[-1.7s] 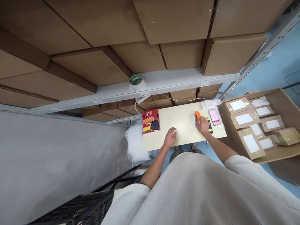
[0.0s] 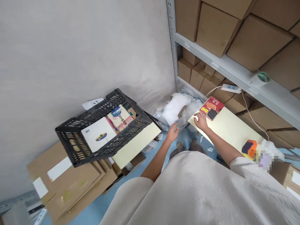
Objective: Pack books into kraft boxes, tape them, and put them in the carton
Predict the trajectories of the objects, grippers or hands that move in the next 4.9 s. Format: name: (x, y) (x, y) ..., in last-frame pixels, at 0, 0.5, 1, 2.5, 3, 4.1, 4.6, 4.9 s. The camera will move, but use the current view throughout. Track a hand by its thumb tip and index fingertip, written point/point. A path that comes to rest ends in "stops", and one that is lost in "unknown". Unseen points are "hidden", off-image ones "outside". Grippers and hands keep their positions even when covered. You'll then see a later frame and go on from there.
white foam wrapping sheet: (175, 108) (175, 108) (174, 107) (171, 105) (169, 104) (180, 102) (196, 108) (205, 120)
left hand: (178, 128)/(179, 124) (172, 116)/(173, 113) (175, 108)/(176, 106) (174, 104)/(175, 101) (171, 98)/(170, 94) (177, 91)/(180, 90) (202, 113)/(204, 115) (206, 124)/(208, 127)
right hand: (195, 118)/(193, 116) (186, 102)/(185, 101) (186, 100)/(186, 100) (178, 92)/(176, 88) (170, 88)/(169, 88) (194, 93)/(190, 90) (220, 124)/(218, 120) (222, 137)/(220, 134)

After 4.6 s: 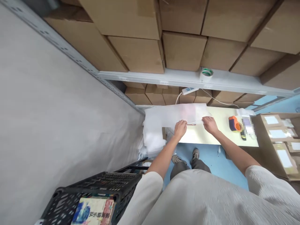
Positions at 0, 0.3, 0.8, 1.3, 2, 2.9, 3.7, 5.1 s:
red book: (188, 113) (188, 113) (188, 113) (188, 113) (188, 113) (187, 113) (201, 116) (203, 128)
white foam wrapping sheet: (176, 120) (194, 123) (196, 127) (194, 129) (189, 127) (189, 130) (194, 136) (199, 131)
left hand: (184, 125)/(188, 125) (195, 131)/(197, 131) (196, 136)/(196, 132) (193, 136)/(193, 131) (191, 135)/(190, 123) (191, 135)/(190, 123) (191, 133)/(189, 124) (202, 141)/(204, 132)
right hand: (205, 123)/(201, 121) (213, 131)/(210, 129) (212, 133)/(211, 130) (211, 135)/(212, 128) (195, 116)/(195, 115) (192, 114)/(193, 113) (207, 116)/(206, 116) (214, 129)/(213, 131)

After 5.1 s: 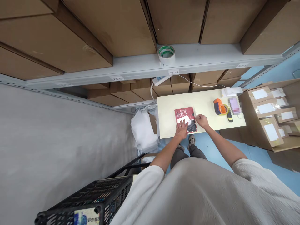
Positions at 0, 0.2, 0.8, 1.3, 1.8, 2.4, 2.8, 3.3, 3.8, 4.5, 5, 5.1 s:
red book: (186, 119) (186, 119) (185, 119) (186, 120) (186, 119) (203, 115) (196, 112) (185, 117) (184, 118) (186, 118) (201, 115) (203, 115)
white foam wrapping sheet: (183, 123) (188, 120) (188, 120) (189, 120) (188, 120) (203, 116) (194, 114) (186, 117) (185, 117) (186, 118) (199, 116) (202, 116)
right hand: (197, 118)/(197, 120) (190, 119)/(190, 121) (191, 122)/(189, 118) (194, 121)/(193, 121) (193, 121)/(194, 120) (208, 116)/(210, 116) (200, 111)/(199, 115) (184, 118)/(183, 118) (180, 122)/(179, 120) (194, 119)/(195, 117) (207, 117)/(207, 117) (209, 117)/(209, 118)

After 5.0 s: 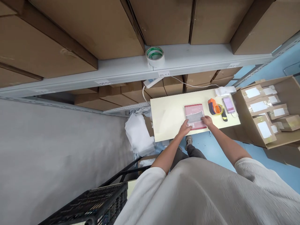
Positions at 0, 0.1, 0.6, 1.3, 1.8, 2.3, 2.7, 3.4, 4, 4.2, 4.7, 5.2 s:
red book: (195, 117) (198, 117) (187, 115) (178, 119) (186, 116) (191, 114) (193, 114) (192, 114) (188, 116) stops
white foam wrapping sheet: (195, 117) (197, 117) (187, 115) (178, 119) (187, 116) (190, 114) (191, 114) (190, 114) (183, 118) stops
black and yellow utility knife: (224, 114) (224, 114) (224, 114) (224, 114) (224, 114) (224, 113) (223, 113) (231, 106) (188, 115) (179, 116) (171, 115) (171, 124)
left hand: (192, 127)/(188, 119) (193, 127)/(190, 119) (179, 119)/(180, 119) (171, 125)/(169, 121) (183, 127)/(183, 121) (187, 126)/(188, 121) (193, 130)/(194, 125) (191, 128)/(193, 125) (165, 132)/(168, 128) (161, 133)/(163, 129) (159, 136)/(161, 129) (160, 136)/(162, 129)
right hand: (202, 118)/(202, 117) (204, 117)/(204, 119) (195, 113)/(194, 117) (186, 123)/(188, 119) (194, 120)/(197, 116) (221, 120)/(220, 118) (220, 116)/(223, 114) (231, 109)/(229, 107) (188, 116)/(189, 116) (180, 116)/(184, 119) (172, 116)/(172, 117) (172, 126)/(174, 127)

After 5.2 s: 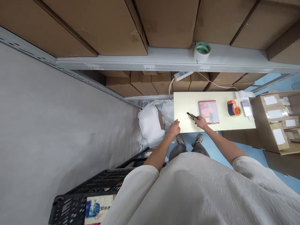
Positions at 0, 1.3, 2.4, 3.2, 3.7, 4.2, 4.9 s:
red book: (209, 112) (209, 112) hidden (209, 110) (209, 110) (209, 111) (199, 109)
white foam wrapping sheet: (204, 114) (203, 113) hidden (207, 111) (207, 111) (208, 112) (198, 109)
black and yellow utility knife: (193, 117) (211, 114) (249, 57) (254, 57) stops
right hand: (193, 119)/(195, 120) (212, 116)/(210, 117) (253, 61)/(248, 58) (237, 84)/(233, 83) (215, 114)/(214, 113) (213, 110)/(214, 112) (202, 109)/(203, 112)

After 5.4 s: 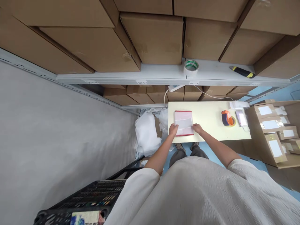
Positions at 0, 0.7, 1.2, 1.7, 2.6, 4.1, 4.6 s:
red book: (184, 123) (183, 124) (182, 123) (178, 114) (177, 114) (182, 116) (182, 116)
white foam wrapping sheet: (184, 123) (183, 124) (182, 123) (178, 114) (177, 114) (182, 116) (182, 116)
left hand: (177, 126)/(177, 126) (177, 130)/(174, 126) (176, 129)/(174, 125) (173, 121)/(170, 118) (172, 122)/(170, 118) (179, 175)/(173, 171) outside
right hand: (192, 127)/(192, 127) (191, 127)/(192, 127) (190, 127)/(191, 126) (185, 119)/(185, 118) (186, 120)/(186, 117) (184, 158)/(180, 157) (164, 221)/(161, 222)

